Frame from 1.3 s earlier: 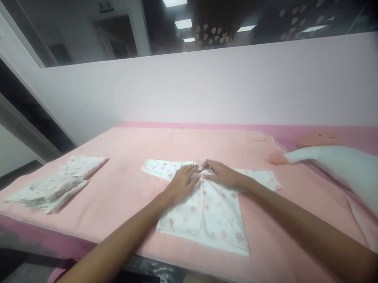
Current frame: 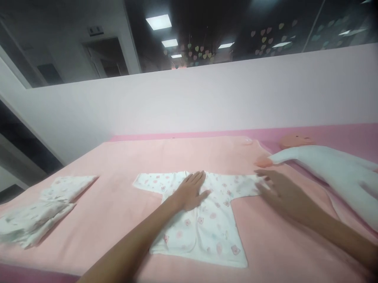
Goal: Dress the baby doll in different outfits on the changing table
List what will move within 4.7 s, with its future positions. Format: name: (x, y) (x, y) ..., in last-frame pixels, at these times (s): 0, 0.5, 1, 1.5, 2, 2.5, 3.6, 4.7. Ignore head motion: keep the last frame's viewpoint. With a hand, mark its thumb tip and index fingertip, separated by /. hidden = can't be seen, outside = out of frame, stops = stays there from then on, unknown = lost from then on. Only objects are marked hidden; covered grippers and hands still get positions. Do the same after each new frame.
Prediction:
white baby shirt with pink print: (200, 214) (200, 213) (197, 212) (193, 217) (191, 222) (200, 221) (197, 216) (189, 215)
left hand: (210, 192)/(209, 173) (208, 192)/(207, 174) (195, 181)/(194, 168) (142, 182)/(137, 179) (168, 165)/(167, 165) (200, 225)/(203, 211) (187, 211)/(189, 204) (178, 192)/(183, 192)
right hand: (257, 185)/(255, 175) (263, 187)/(279, 193) unknown

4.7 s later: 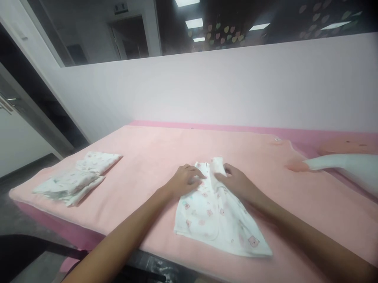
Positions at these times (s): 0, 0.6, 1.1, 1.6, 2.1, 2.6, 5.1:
white baby shirt with pink print: (211, 204) (194, 200) (196, 200) (196, 199) (197, 198) (190, 219) (97, 164)
left hand: (201, 181)/(205, 181) (197, 170)/(195, 175) (200, 187)/(203, 173) (202, 210)/(205, 186) (201, 216)/(208, 204) (183, 192)/(182, 194) (89, 178)/(80, 173)
right hand: (215, 174)/(217, 174) (202, 218)/(195, 211) (215, 186)/(215, 182) (198, 165)/(203, 169) (200, 164)/(204, 162) (197, 253)/(192, 244) unknown

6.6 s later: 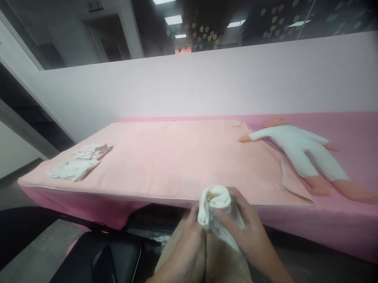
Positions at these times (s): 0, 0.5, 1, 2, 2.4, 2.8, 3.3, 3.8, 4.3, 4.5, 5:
white baby shirt with blue-green print: (217, 211) (220, 232) (196, 245) (238, 271) (209, 265) outside (200, 231) (190, 167) (188, 144) stops
left hand: (212, 209)/(212, 199) (200, 227)/(199, 209) (178, 209)/(178, 204) (205, 225)/(206, 225) (189, 246)/(187, 240) (157, 243)/(159, 235) (143, 193)/(139, 196) (158, 136)/(153, 139) (170, 125)/(166, 127) (170, 128)/(166, 130) (162, 133)/(158, 135)
right hand: (218, 207)/(215, 195) (230, 207)/(227, 194) (217, 230)/(221, 201) (255, 230)/(253, 223) (243, 255)/(232, 235) (250, 248)/(245, 247) (242, 208)/(256, 217) (209, 142)/(222, 144) (198, 128)/(206, 130) (200, 130)/(205, 132) (207, 133)/(211, 134)

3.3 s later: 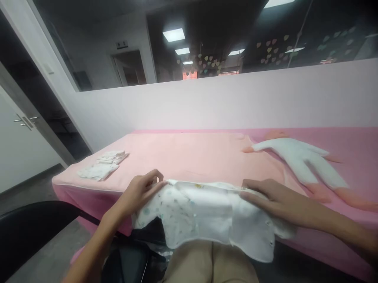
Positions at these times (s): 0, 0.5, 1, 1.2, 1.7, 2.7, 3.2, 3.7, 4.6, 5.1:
white baby shirt with blue-green print: (210, 214) (201, 171) (197, 154) (198, 158) (197, 157) (198, 153) (196, 153) (195, 152) stops
left hand: (165, 182)/(160, 186) (173, 143)/(168, 145) (181, 136)/(177, 137) (180, 139)/(177, 140) (173, 143)/(169, 144) (190, 146)/(186, 147) (176, 142)/(175, 141) (175, 143)/(176, 141) (164, 152)/(161, 153) (171, 155)/(174, 150)
right hand: (243, 197)/(256, 206) (215, 148)/(227, 151) (205, 138)/(213, 141) (207, 140)/(211, 143) (213, 143)/(218, 144) (182, 154)/(186, 155) (166, 152)/(165, 151) (172, 159)/(169, 152) (176, 158)/(170, 155) (183, 153)/(181, 149)

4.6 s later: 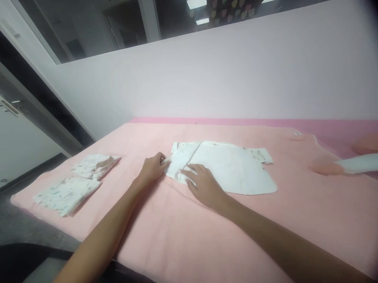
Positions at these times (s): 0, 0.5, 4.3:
white baby shirt with blue-green print: (219, 167) (219, 164) (201, 169)
baby doll with white body: (365, 164) (365, 164) (238, 161)
left hand: (170, 161)/(165, 162) (181, 171)/(187, 160) (197, 150)/(193, 144)
right hand: (190, 180)/(181, 172) (204, 173)/(199, 163) (273, 155)/(276, 153)

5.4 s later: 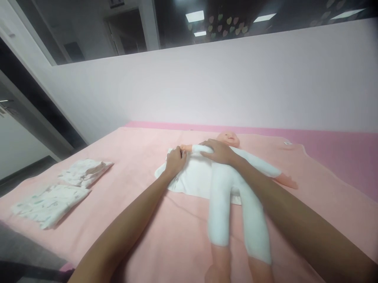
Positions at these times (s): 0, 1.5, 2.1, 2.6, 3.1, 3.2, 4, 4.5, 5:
white baby shirt with blue-green print: (195, 176) (196, 175) (233, 181) (223, 180) (225, 183) (225, 183) (225, 183) (225, 183) (226, 179)
baby doll with white body: (230, 171) (229, 171) (213, 164) (199, 165) (198, 165) (199, 165) (198, 164) (197, 165) (194, 163)
left hand: (185, 152)/(183, 156) (185, 152)/(182, 152) (183, 148)/(182, 149) (181, 144)/(181, 144) (166, 152)/(166, 152) (165, 156)/(167, 151) (162, 158)/(164, 148) (226, 168)/(228, 159) (237, 155)/(236, 147)
right hand: (202, 153)/(199, 148) (254, 172)/(249, 161) (233, 155)/(236, 151) (215, 160)/(218, 154) (215, 166)/(215, 154) (215, 168)/(215, 154) (228, 169)/(229, 156) (260, 172)/(249, 165) (259, 167)/(254, 160)

